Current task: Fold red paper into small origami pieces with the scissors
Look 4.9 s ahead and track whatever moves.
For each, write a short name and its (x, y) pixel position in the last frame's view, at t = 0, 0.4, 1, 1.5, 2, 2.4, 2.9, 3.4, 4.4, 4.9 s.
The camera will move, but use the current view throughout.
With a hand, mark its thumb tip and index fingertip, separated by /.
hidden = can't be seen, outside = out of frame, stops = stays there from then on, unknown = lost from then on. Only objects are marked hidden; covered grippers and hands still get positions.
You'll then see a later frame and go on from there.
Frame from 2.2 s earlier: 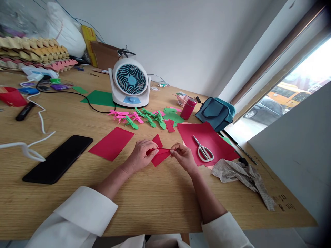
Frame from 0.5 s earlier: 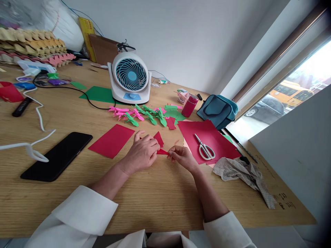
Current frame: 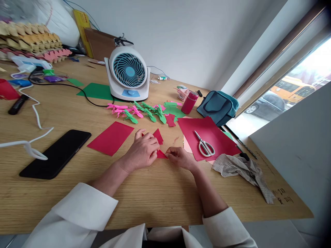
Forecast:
left hand: (155, 150)/(158, 153) (154, 149)/(155, 152) (157, 146)/(159, 149) (159, 150)/(163, 150) stops
right hand: (165, 155)/(169, 160) (168, 153)/(167, 155) (170, 145)/(171, 146) (164, 149)/(163, 152) (164, 150)/(161, 153) (164, 149)/(161, 153) (164, 149)/(161, 152) (163, 148)/(160, 149) stops

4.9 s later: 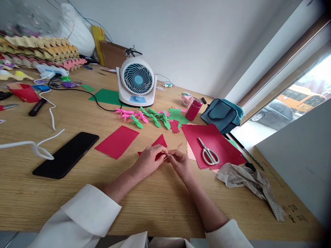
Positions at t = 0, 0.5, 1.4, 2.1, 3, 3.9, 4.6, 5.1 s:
red folded paper triangle: (161, 156) (164, 158) (165, 158) (164, 158) (164, 162) stops
left hand: (163, 155)/(167, 155) (164, 154)/(165, 155) (165, 153)/(165, 157) (163, 152)/(163, 156) (161, 158)/(161, 161) (161, 155)/(161, 157) stops
right hand: (167, 154)/(164, 155) (171, 152)/(169, 153) (172, 151)/(172, 153) (178, 148)/(174, 147) (169, 161)/(172, 166) (167, 158)/(169, 161) stops

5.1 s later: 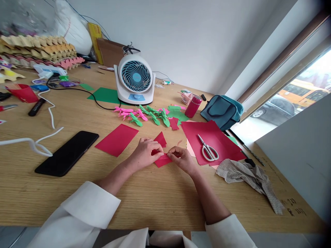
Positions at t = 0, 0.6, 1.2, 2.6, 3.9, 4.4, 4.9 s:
red folded paper triangle: (162, 159) (163, 156) (166, 153) (165, 161) (165, 161) (164, 155) (163, 151)
left hand: (163, 153)/(161, 155) (161, 151)/(158, 154) (162, 147)/(160, 151) (167, 155)/(162, 159) (167, 154)/(161, 158) (164, 149)/(161, 154) (161, 144)/(157, 149)
right hand: (168, 154)/(168, 157) (174, 150)/(176, 153) (171, 148)/(171, 149) (174, 146)/(175, 154) (172, 147)/(175, 155) (165, 150)/(167, 155) (158, 159)/(162, 161)

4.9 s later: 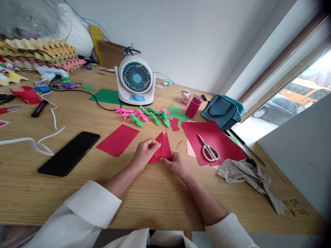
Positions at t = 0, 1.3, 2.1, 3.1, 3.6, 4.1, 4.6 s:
red folded paper triangle: (163, 151) (163, 164) (160, 144) (161, 157) (167, 175) (169, 180) (169, 179)
left hand: (161, 144)/(157, 149) (169, 156)/(158, 159) (159, 142)/(154, 142) (163, 147)/(162, 149) (161, 161)/(165, 160) (167, 174)/(166, 169) (164, 171)/(163, 173)
right hand: (159, 159)/(162, 161) (167, 150)/(171, 155) (171, 148)/(173, 154) (166, 159)/(167, 158) (173, 175)/(169, 170) (177, 178)/(174, 173) (176, 179)/(176, 180)

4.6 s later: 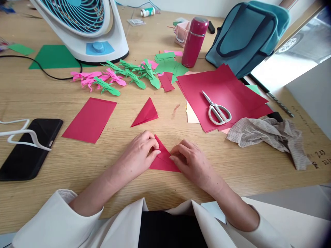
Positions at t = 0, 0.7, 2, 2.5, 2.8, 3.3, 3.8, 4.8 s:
left hand: (157, 149)/(156, 153) (159, 149)/(157, 152) (155, 150)/(153, 155) (155, 149)/(153, 154) (154, 150)/(157, 151) (162, 174)/(170, 161) (162, 178)/(169, 160) (160, 177)/(166, 156)
right hand: (173, 156)/(173, 157) (169, 151)/(168, 150) (167, 147)/(170, 150) (168, 147)/(167, 147) (169, 147)/(164, 147) (169, 146)/(165, 146) (168, 147)/(165, 146) (182, 146)/(173, 145)

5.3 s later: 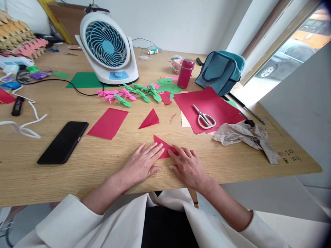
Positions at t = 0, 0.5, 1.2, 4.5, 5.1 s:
red folded paper triangle: (165, 148) (166, 149) (153, 172) hidden (128, 125)
left hand: (159, 166)/(165, 150) (158, 168)/(164, 150) (145, 191)/(153, 173) unknown
right hand: (171, 166)/(168, 152) (184, 169)/(182, 156) (164, 191)/(160, 175) (147, 135)/(150, 142) (156, 144)/(156, 147)

